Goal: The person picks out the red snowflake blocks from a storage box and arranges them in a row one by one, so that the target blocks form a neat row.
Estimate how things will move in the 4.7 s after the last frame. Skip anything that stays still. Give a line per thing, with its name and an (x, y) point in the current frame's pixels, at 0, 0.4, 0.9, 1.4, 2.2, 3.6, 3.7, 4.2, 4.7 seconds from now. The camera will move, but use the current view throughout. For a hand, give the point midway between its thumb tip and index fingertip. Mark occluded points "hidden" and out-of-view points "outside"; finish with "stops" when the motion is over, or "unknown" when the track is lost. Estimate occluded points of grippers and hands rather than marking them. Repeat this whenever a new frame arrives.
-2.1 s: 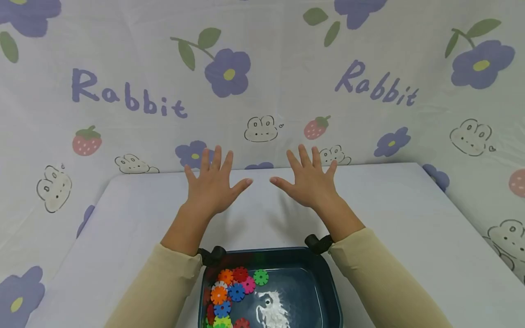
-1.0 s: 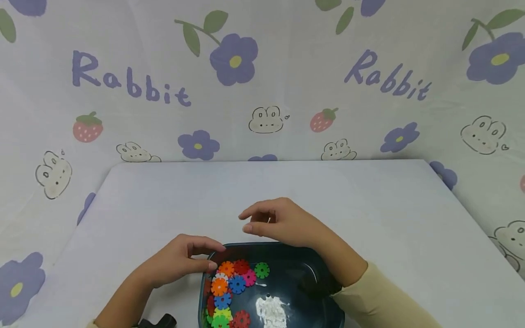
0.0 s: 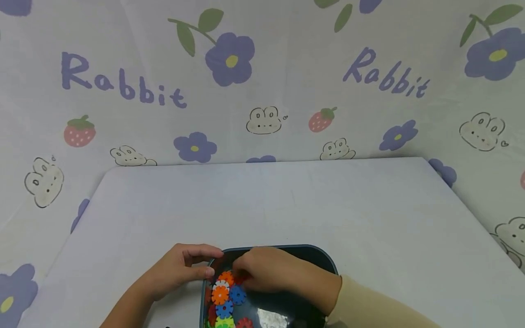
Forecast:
red snowflake block: hidden hidden (231, 285) (227, 287) (236, 248) (313, 195) stops
right hand: (245, 275) (240, 284) (233, 278) (230, 279) (240, 242) (310, 192) (310, 192) (312, 190) (285, 194)

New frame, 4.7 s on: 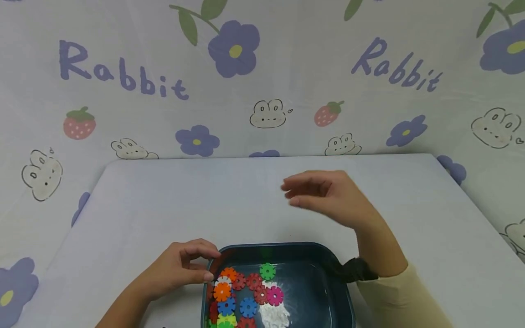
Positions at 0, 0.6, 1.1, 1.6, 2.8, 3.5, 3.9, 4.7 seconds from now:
red snowflake block: (239, 282) (239, 282) hidden hidden (239, 261) (321, 167) (331, 183) (327, 192)
right hand: (290, 191) (249, 275) (244, 272) (246, 280) (241, 256) (316, 169) (327, 181) (324, 189)

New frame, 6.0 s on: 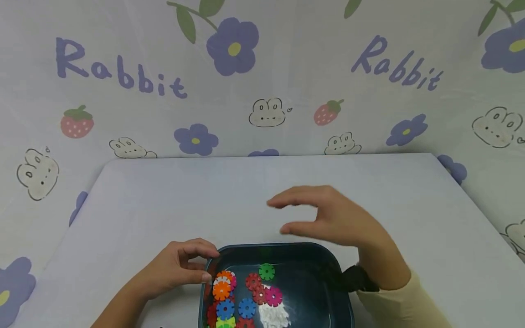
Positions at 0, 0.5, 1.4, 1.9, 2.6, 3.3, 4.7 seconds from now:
red snowflake block: hidden hidden hidden hidden (242, 320) (243, 321) (343, 190)
right hand: (279, 214) (243, 269) (248, 281) (244, 285) (246, 309) (249, 306) (337, 187)

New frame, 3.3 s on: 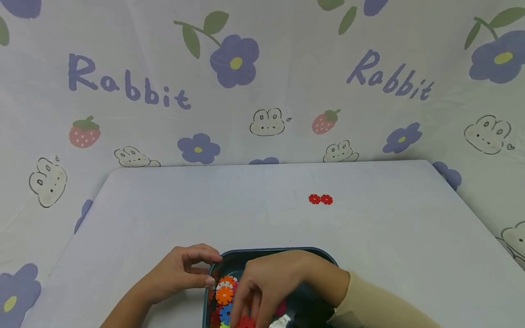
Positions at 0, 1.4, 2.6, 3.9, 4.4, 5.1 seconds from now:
red snowflake block: (246, 323) (341, 195) (339, 199) stops
right hand: (251, 308) (336, 193) (321, 184) (246, 298) (235, 306) (234, 303)

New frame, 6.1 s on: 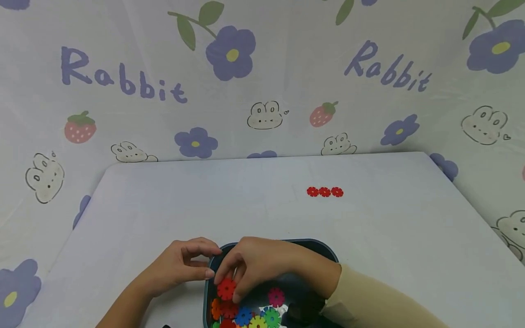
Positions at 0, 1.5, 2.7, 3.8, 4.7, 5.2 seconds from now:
red snowflake block: (227, 289) (345, 178) (349, 190) hidden (347, 190) (347, 190)
right hand: (232, 279) (340, 177) (343, 187) (282, 198) (237, 292) (238, 296)

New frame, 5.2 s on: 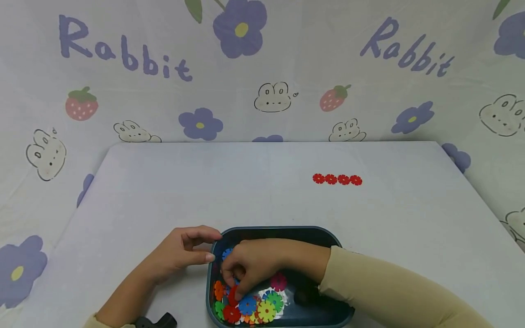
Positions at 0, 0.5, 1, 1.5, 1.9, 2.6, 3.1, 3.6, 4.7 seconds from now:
red snowflake block: (233, 295) (234, 290) (240, 263) (253, 240) (289, 183) (311, 165) (307, 177) stops
right hand: (242, 281) (243, 279) (242, 257) (257, 233) (290, 184) (309, 165) (305, 175) (305, 175) (270, 217)

